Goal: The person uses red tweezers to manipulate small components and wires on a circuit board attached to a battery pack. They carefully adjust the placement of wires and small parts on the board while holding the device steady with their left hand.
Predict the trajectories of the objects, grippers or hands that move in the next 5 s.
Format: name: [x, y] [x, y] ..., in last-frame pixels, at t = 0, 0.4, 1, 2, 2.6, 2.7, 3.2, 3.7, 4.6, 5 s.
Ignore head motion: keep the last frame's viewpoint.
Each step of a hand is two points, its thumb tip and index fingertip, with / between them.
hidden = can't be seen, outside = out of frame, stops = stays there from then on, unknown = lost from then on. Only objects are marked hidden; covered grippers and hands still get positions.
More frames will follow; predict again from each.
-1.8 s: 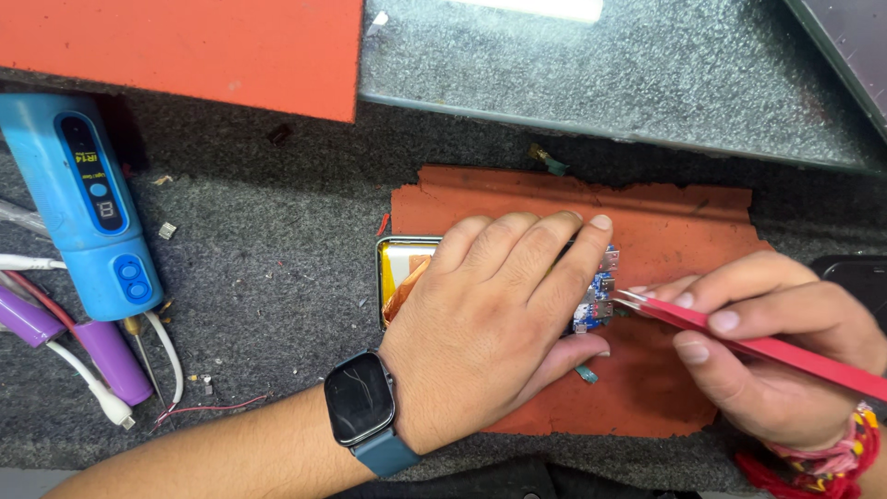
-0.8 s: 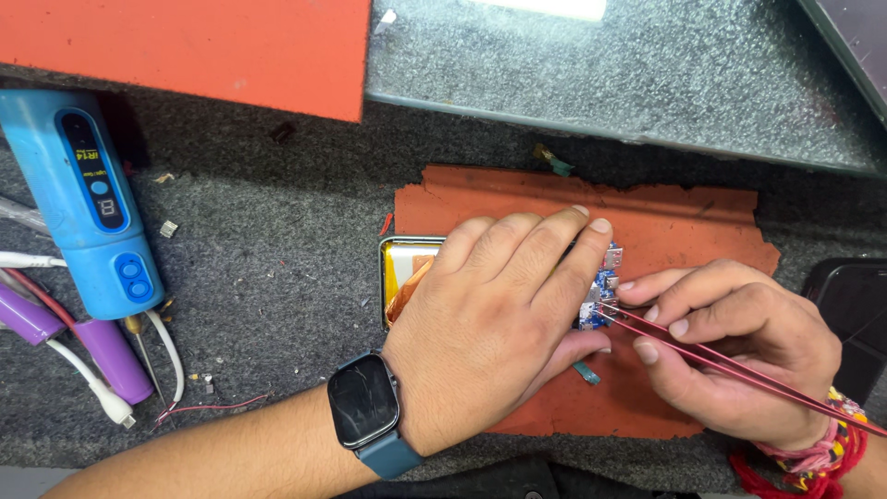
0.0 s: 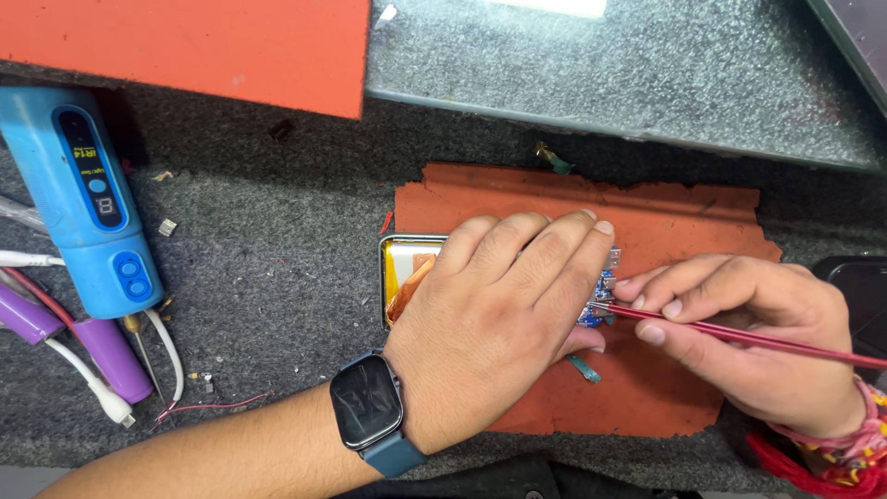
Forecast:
red tweezers: [741, 337] [749, 322] [743, 351] [806, 340] [746, 366] [743, 366] [733, 364] [728, 375] [725, 392] [717, 392]
right hand: [659, 328]/[673, 319] [667, 324]/[685, 320] [665, 341]/[696, 338] [753, 297]/[731, 279] [651, 339]/[687, 340] [641, 340]/[677, 342] [639, 338]/[677, 339] [632, 350]/[660, 345] [626, 345]/[665, 356] [615, 353]/[647, 353]

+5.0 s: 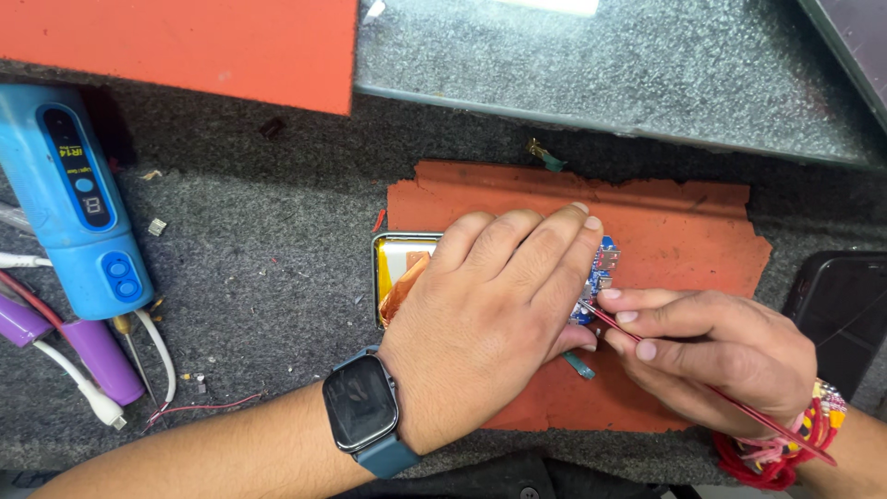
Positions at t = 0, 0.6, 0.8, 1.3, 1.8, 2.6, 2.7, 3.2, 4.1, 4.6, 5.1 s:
red tweezers: [711, 385] [708, 387] [706, 389] [709, 384] [706, 383] [737, 364] [733, 354] [730, 342] [726, 340] [702, 343] [728, 350]
left hand: [580, 348]/[592, 224] [583, 351]/[595, 227] [582, 349]/[594, 226] [580, 348]/[594, 227] [583, 349]/[596, 225] [583, 356]/[599, 223] [585, 355]/[600, 220] [592, 347]/[617, 194] [587, 349]/[619, 194] [590, 347]/[617, 191] [586, 347]/[614, 201]
right hand: [611, 348]/[642, 347] [613, 341]/[659, 350] [613, 342]/[652, 352] [615, 338]/[650, 340] [608, 341]/[642, 342] [644, 326]/[687, 324] [638, 312]/[688, 312] [634, 297]/[679, 302] [634, 298]/[675, 300] [613, 306]/[646, 299] [632, 299]/[677, 303]

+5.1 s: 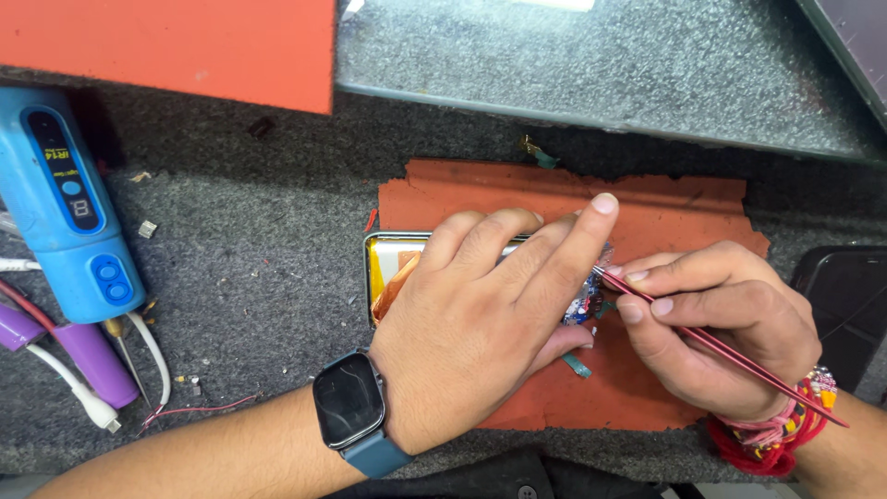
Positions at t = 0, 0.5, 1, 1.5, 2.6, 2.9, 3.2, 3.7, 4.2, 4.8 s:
red tweezers: [721, 348] [723, 351] [749, 334] [752, 333] [757, 338] [761, 333] [753, 329] [729, 369] [716, 341] [703, 343]
blue USB circuit board: [589, 286] [589, 283] [588, 283] [587, 278] [593, 281] [591, 279] [591, 284] [570, 299] [539, 305] [541, 309]
left hand: [579, 347]/[603, 200] [580, 348]/[603, 203] [578, 351]/[589, 220] [576, 350]/[582, 244] [579, 353]/[564, 296] [571, 352]/[564, 297] [572, 343]/[600, 243] [568, 343]/[616, 236] [552, 351]/[565, 262] [539, 384]/[583, 227]
right hand: [625, 298]/[670, 302] [623, 300]/[667, 303] [664, 293]/[701, 295] [666, 302]/[704, 302] [644, 300]/[679, 313] [652, 296]/[688, 308] [666, 302]/[698, 301] [642, 366]/[677, 351] [638, 334]/[678, 321] [639, 340]/[673, 325]

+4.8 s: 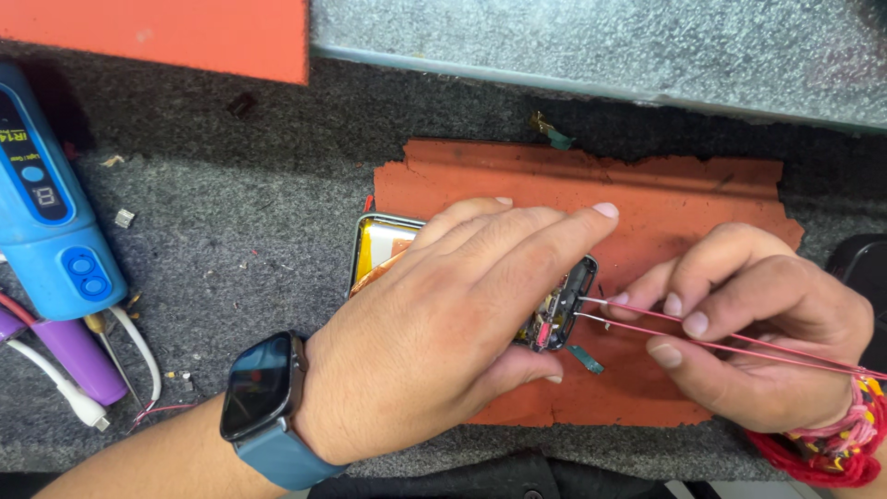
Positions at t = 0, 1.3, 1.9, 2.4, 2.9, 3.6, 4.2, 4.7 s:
red tweezers: [735, 344] [702, 303] [649, 283] [664, 274] [662, 274] [704, 262] [731, 268] [768, 296]
open battery pack with copper-coloured tape: [471, 281] [468, 260] [495, 264] [476, 237] [475, 241] [502, 241] [521, 237] [477, 263]
blue USB circuit board: [553, 305] [554, 264] [587, 287] [611, 256] [610, 261] [648, 250] [666, 252] [604, 276]
left hand: [549, 387]/[604, 213] [573, 357]/[586, 248] [544, 471]/[538, 204] [324, 212]/[335, 138] [430, 251]/[414, 192] [386, 344]/[445, 255] [476, 292]/[535, 198] [431, 326]/[497, 214]
right hand: [660, 338]/[701, 323] [611, 326]/[657, 280] [551, 344]/[599, 239] [568, 310]/[615, 219] [567, 316]/[611, 221] [614, 303]/[647, 215] [634, 314]/[666, 215] [658, 332]/[705, 237]

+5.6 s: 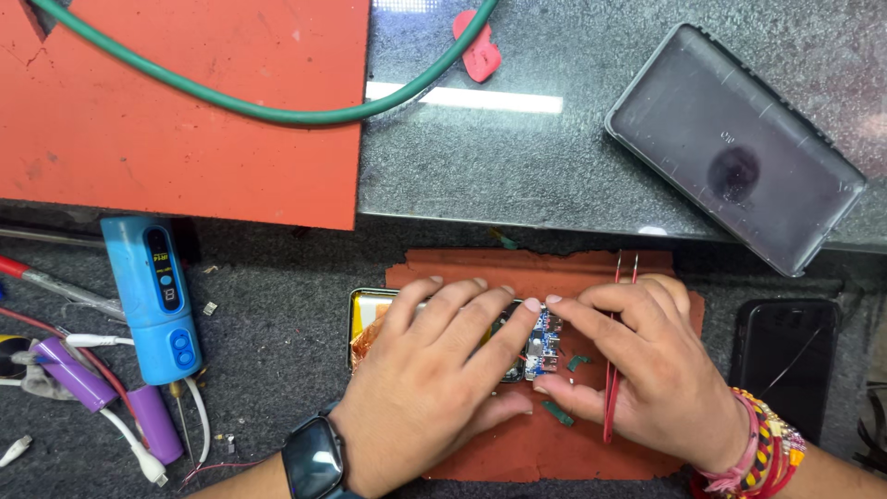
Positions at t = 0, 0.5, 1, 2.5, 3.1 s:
red tweezers: [619, 347] [618, 347] [673, 371] [665, 355] [655, 350]
left hand: [517, 408]/[531, 307] [522, 396]/[530, 309] [524, 400]/[531, 320] [516, 394]/[514, 324] [505, 394]/[513, 345]
right hand: [543, 387]/[556, 305] [548, 389]/[560, 314] [628, 360]/[637, 357] [602, 342]/[616, 335] [602, 339]/[609, 329]

